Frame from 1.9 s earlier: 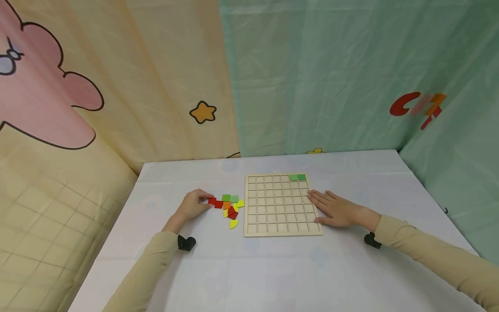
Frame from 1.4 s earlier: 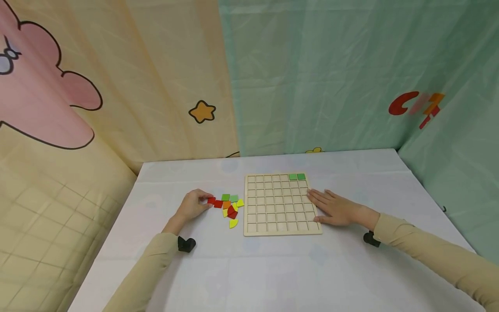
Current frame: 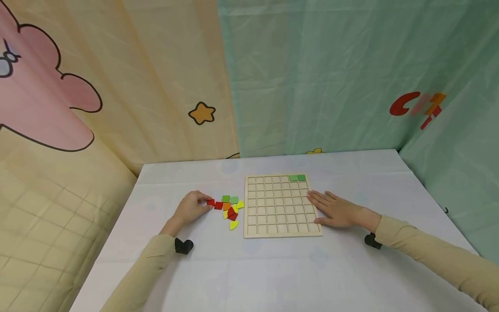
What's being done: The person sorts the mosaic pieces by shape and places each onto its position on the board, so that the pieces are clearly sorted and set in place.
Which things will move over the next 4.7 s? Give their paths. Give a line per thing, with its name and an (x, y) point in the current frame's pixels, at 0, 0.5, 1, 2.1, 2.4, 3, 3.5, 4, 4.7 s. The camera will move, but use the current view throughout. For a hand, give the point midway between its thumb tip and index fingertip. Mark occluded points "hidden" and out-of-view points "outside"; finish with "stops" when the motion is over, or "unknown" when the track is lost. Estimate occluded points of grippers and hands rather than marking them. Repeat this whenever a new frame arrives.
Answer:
red square tile: (211, 203) (210, 199) (217, 193) (242, 187) (250, 186) (263, 182) (270, 180) (275, 177) (281, 177)
left hand: (210, 205) (209, 201) (215, 196) (242, 188) (249, 187) (264, 184) (270, 181) (275, 178) (280, 178)

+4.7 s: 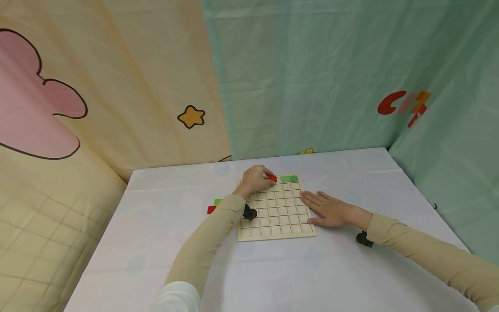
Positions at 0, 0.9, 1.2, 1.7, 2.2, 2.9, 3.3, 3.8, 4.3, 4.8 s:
left hand: (272, 179) (277, 180) (277, 180) (277, 180) (277, 180) (271, 179) (262, 180) (246, 184) (228, 189) (215, 196)

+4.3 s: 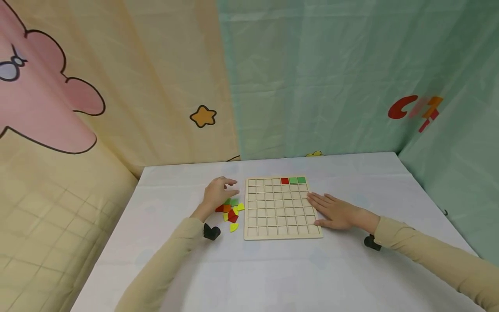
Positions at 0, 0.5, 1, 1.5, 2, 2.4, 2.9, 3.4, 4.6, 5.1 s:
bright green square tile: (227, 201) (227, 201) (227, 201) (228, 201) (228, 199) (228, 198) (227, 198) (227, 196) (252, 190) (263, 188)
left hand: (236, 188) (223, 195) (222, 199) (223, 200) (226, 200) (225, 200) (226, 201) (226, 198) (250, 191) (262, 188)

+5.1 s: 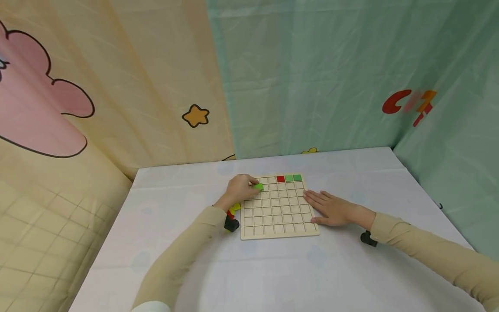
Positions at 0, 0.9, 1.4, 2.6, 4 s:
bright green square tile: (259, 187) (270, 180) stops
left hand: (258, 187) (269, 181) stops

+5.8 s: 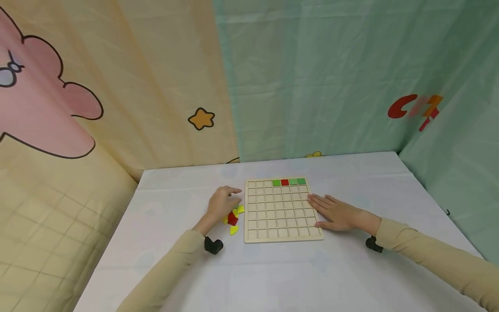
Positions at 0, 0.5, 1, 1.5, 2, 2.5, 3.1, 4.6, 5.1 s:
left hand: (239, 196) (233, 201) (232, 204) (232, 205) (233, 205) (234, 205) (233, 205) (232, 206) (233, 200)

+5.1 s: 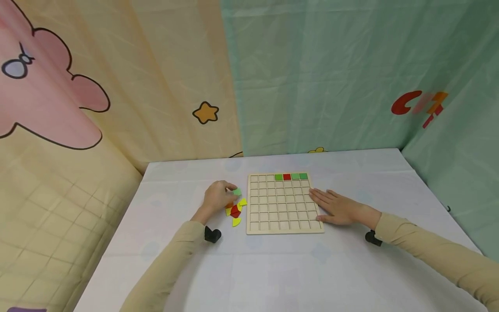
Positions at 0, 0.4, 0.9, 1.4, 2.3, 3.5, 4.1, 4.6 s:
pale green square tile: (237, 192) (244, 190) (253, 187) (261, 182) (268, 178) stops
left hand: (235, 194) (242, 191) (252, 188) (260, 182) (267, 178) stops

